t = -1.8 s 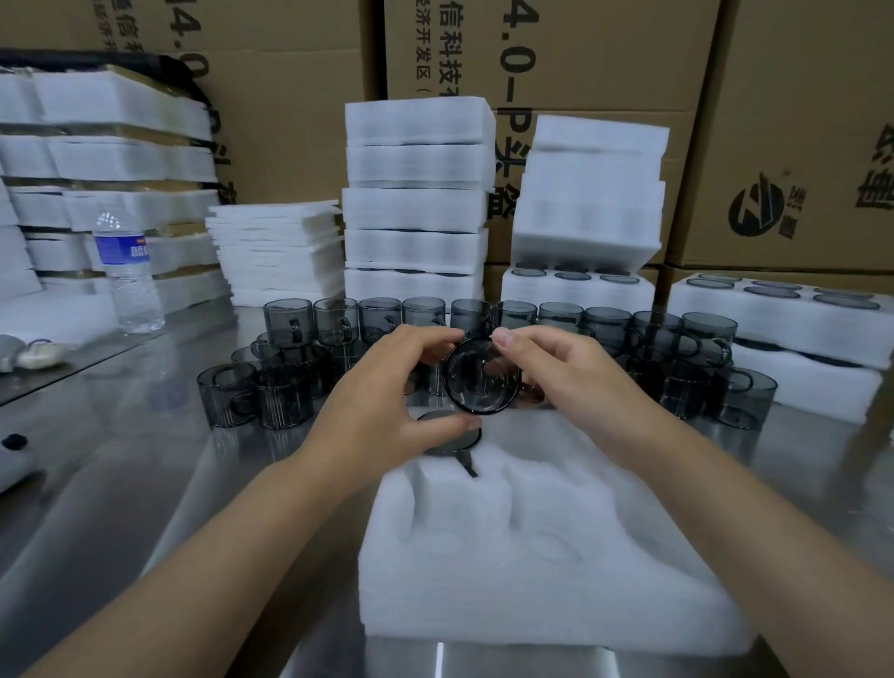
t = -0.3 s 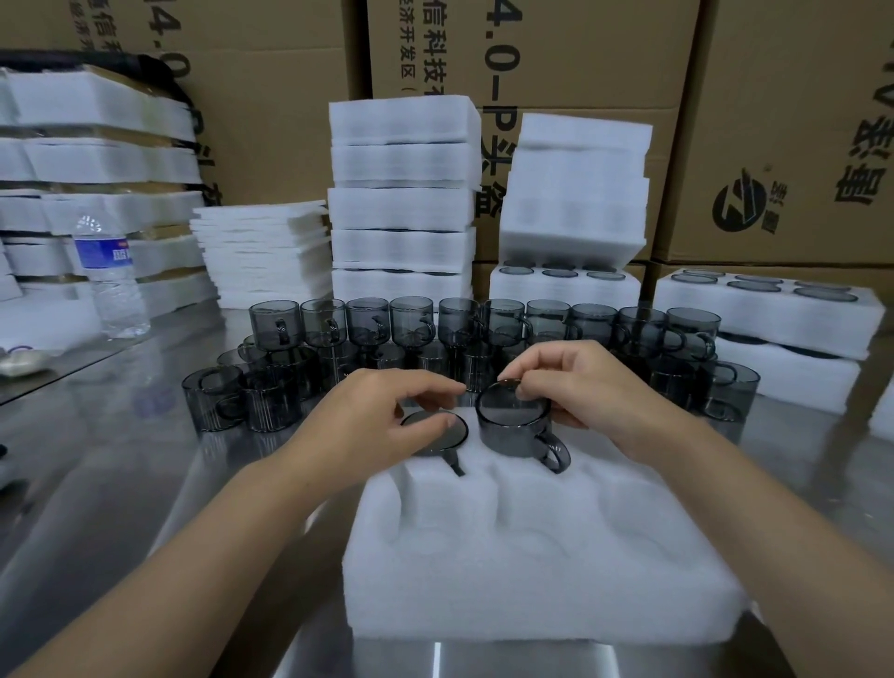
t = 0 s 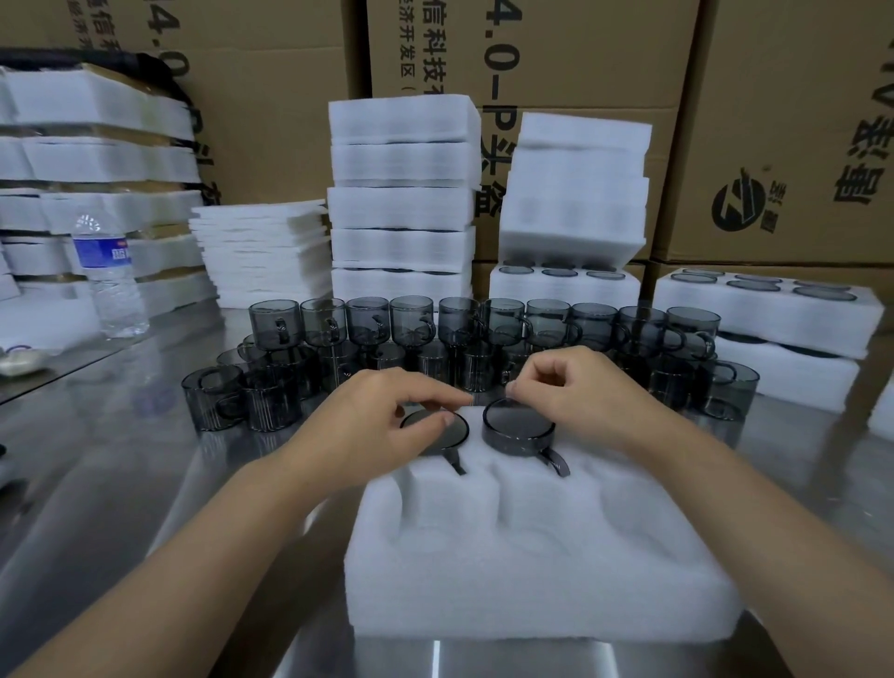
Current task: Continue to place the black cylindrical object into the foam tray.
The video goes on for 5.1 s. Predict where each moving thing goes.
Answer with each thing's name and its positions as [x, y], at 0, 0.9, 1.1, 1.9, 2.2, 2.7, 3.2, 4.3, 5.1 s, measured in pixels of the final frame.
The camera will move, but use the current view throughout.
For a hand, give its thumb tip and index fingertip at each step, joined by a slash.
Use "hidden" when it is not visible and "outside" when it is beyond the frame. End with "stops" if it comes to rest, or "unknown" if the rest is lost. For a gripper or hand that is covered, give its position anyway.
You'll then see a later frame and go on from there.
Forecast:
white foam tray: [531, 531] [532, 529] [497, 532] [477, 530] stops
smoky black glass mug: [518, 428] [517, 434] [488, 435] [476, 437] stops
smoky black glass mug: [272, 397] [272, 397] [272, 397] [372, 349] [421, 326] [472, 377] [474, 372] [497, 391] [489, 390]
left hand: [452, 415]/[477, 396] [450, 451]/[508, 430] [435, 458]/[474, 442] [333, 384]/[331, 380] [430, 362]/[427, 351] [460, 411]/[474, 376] [479, 427]/[462, 338] [483, 463]/[485, 363] [481, 452]/[493, 350]
right hand: [503, 388]/[521, 409] [488, 401]/[492, 419] [494, 394]/[509, 420] [493, 392]/[535, 433] [490, 335]/[476, 342] [471, 340]/[461, 360] [479, 347]/[458, 348] [496, 362]/[492, 362] [474, 345]/[481, 358]

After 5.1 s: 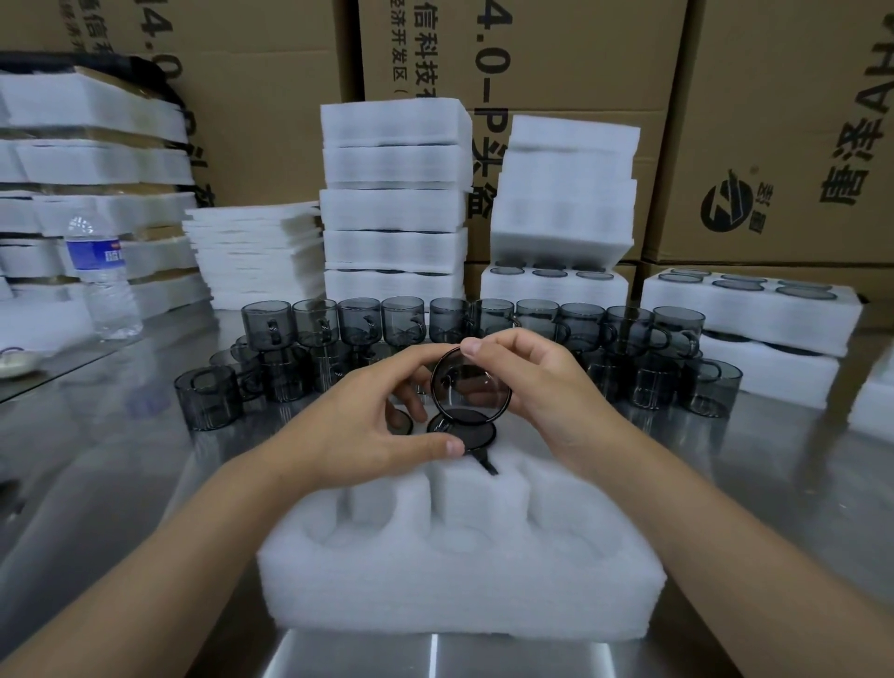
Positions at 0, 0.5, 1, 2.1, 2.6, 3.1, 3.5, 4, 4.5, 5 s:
smoky black glass mug: [471, 387] [469, 371] [460, 362] [482, 356] [539, 402] [548, 417] [547, 422] [548, 427] hidden hidden
left hand: [465, 448]/[477, 348] [469, 432]/[471, 339] [468, 430]/[455, 321] [451, 403]/[447, 340] [430, 368]/[446, 338] [434, 370]/[450, 349] [431, 371]/[449, 356] [437, 373]/[451, 367] [442, 384]/[444, 407] [404, 356]/[401, 378]
right hand: [459, 344]/[466, 357] [483, 323]/[467, 346] [492, 326]/[463, 337] [469, 359]/[466, 330] [551, 402]/[516, 377] [559, 424]/[522, 405] [564, 445]/[521, 415] [519, 366]/[500, 379] [457, 402]/[447, 394] [447, 413]/[451, 411]

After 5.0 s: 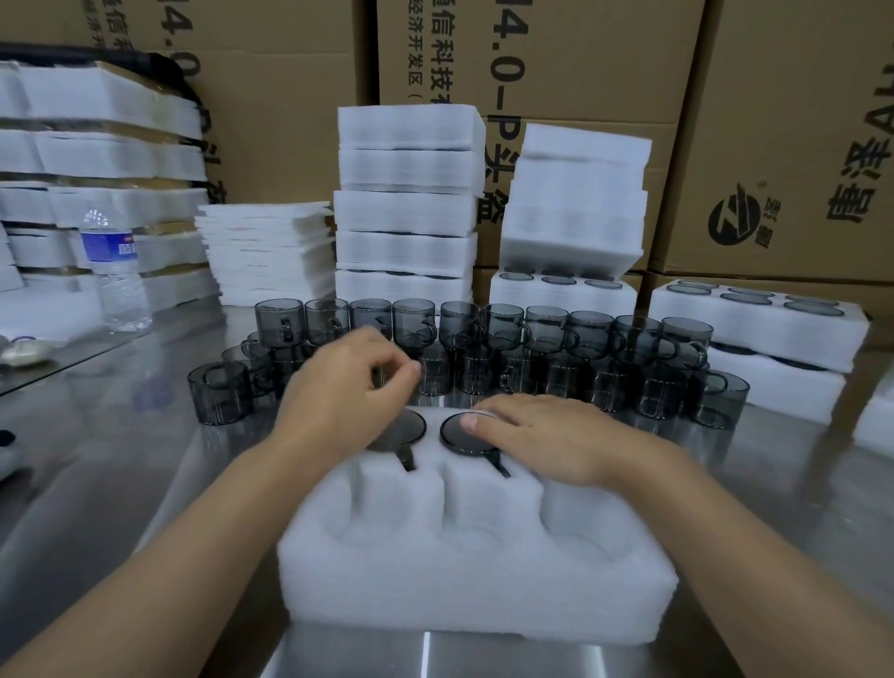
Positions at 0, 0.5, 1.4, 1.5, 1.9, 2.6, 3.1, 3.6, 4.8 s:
smoky black glass mug: [221, 393] [219, 381] [354, 353] [375, 348] [440, 367] [456, 388] [468, 408] [460, 403] [455, 368]
left hand: [420, 358]/[415, 379] [296, 410]/[235, 380] [358, 353]/[352, 352] [389, 353]/[383, 351] [439, 396]/[440, 391] [479, 443]/[472, 412] [472, 455]/[471, 408] [472, 449]/[469, 413] [458, 404]/[445, 347]
right hand: [460, 415]/[461, 413] [462, 413]/[460, 415] [460, 418]/[467, 420] [461, 417]/[467, 420] [460, 410]/[474, 410] [499, 368]/[491, 379] [495, 364]/[474, 373] [502, 384]/[464, 342] [486, 359]/[476, 326]

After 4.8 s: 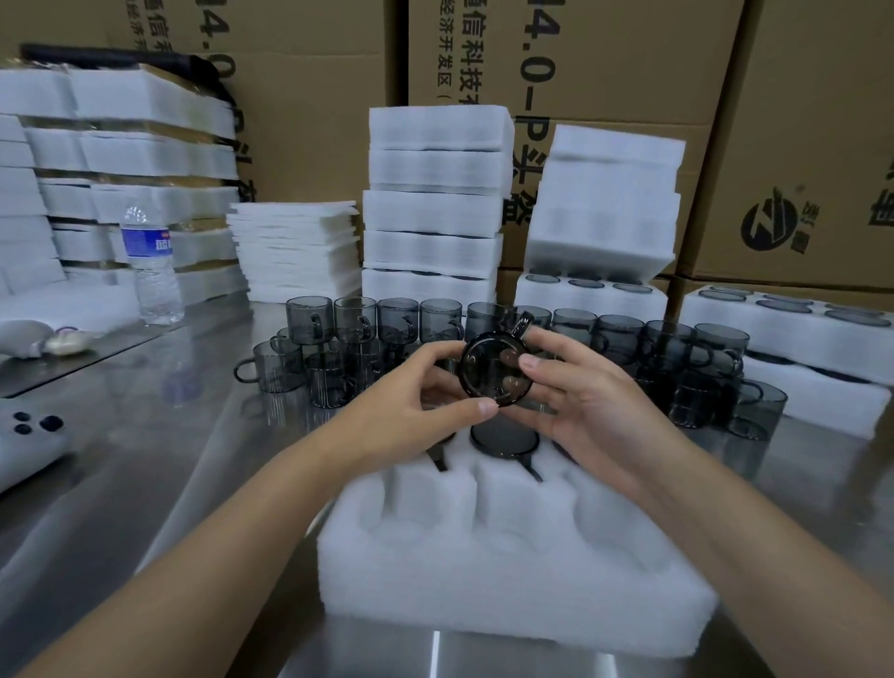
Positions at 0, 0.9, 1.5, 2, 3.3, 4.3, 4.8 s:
white foam tray: [508, 528] [508, 528] [508, 528] [508, 528] [508, 528] [517, 494] [530, 478]
smoky black glass mug: [496, 369] [399, 445] [398, 483] [399, 479] [396, 504] [428, 470] [441, 459]
left hand: [491, 406]/[477, 348] [385, 390]/[405, 435] [397, 425]/[379, 464] [399, 422]/[354, 440] [400, 475]/[352, 462] [435, 460]/[396, 435] [407, 357]/[398, 382]
right hand: [522, 362]/[510, 328] [418, 381]/[412, 423] [375, 432]/[378, 418] [358, 526]/[357, 427] [404, 505]/[374, 430] [436, 442]/[400, 419] [520, 329]/[481, 351]

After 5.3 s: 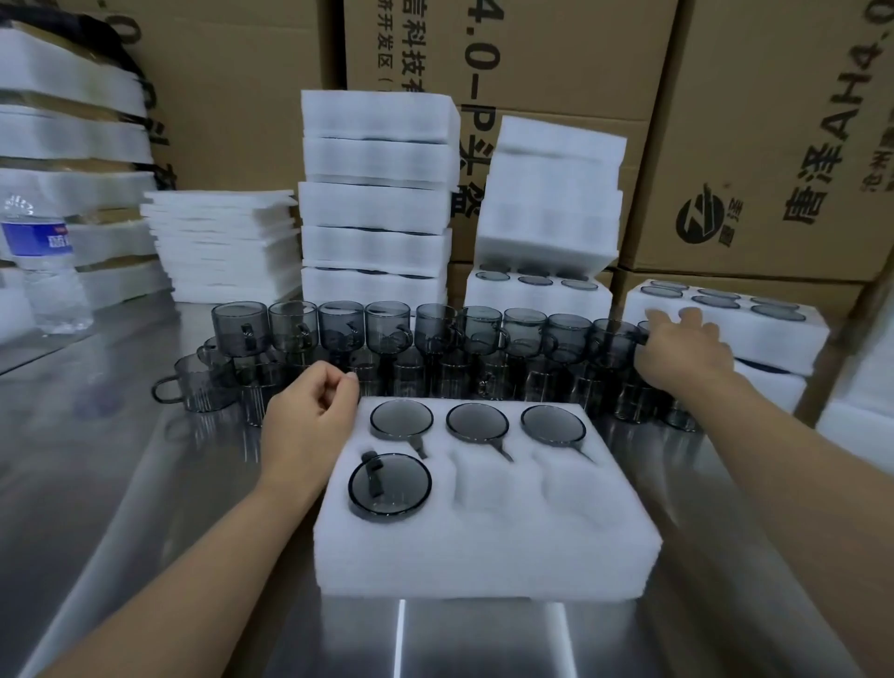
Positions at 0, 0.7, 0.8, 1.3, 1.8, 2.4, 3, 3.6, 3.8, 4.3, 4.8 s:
smoky black glass mug: [654, 337] [632, 282] [566, 284] [472, 361] [468, 382] [470, 388] [494, 393] [495, 400] [498, 397] [493, 472] [492, 479]
left hand: [348, 376]/[345, 405] [349, 345]/[354, 379] [348, 328]/[365, 354] [464, 370]/[454, 319] [439, 427]/[482, 351] [480, 445]/[470, 351] [472, 419]/[481, 363] [476, 426]/[477, 357] [463, 400]/[465, 345] [461, 388]/[463, 358] [442, 436]/[472, 390]
right hand: [649, 351]/[656, 317] [639, 281]/[638, 277] [568, 283]/[562, 282] [463, 403]/[476, 399] [465, 424]/[522, 378] [454, 440]/[471, 344] [463, 435]/[484, 347] [465, 440]/[472, 350] [457, 441]/[476, 353] [481, 497]/[452, 430] [481, 530]/[459, 450]

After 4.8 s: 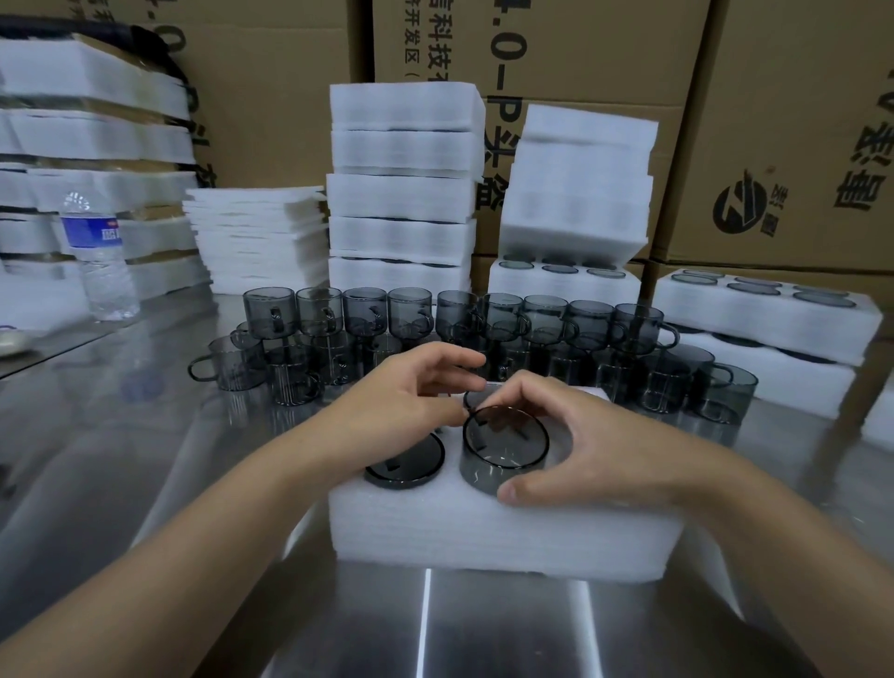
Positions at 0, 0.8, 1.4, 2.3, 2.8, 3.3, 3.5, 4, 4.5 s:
smoky black glass mug: [637, 328] [637, 328] [637, 328] [634, 329] [652, 315] [510, 332] [496, 346] [487, 354] [497, 371]
left hand: [458, 412]/[489, 366] [478, 427]/[504, 378] [485, 441]/[521, 395] [482, 441]/[511, 406] [481, 439]/[510, 407] [486, 442]/[479, 335] [488, 397]/[474, 336] [469, 337]/[472, 334] [478, 364]/[498, 375]
right hand: [492, 498]/[474, 423] [494, 398]/[485, 397] [486, 414]/[479, 395] [644, 334]/[642, 310] [661, 317]/[673, 309] [526, 347]/[525, 338] [512, 374]/[508, 360] [508, 396]/[499, 378] [481, 413]/[500, 341]

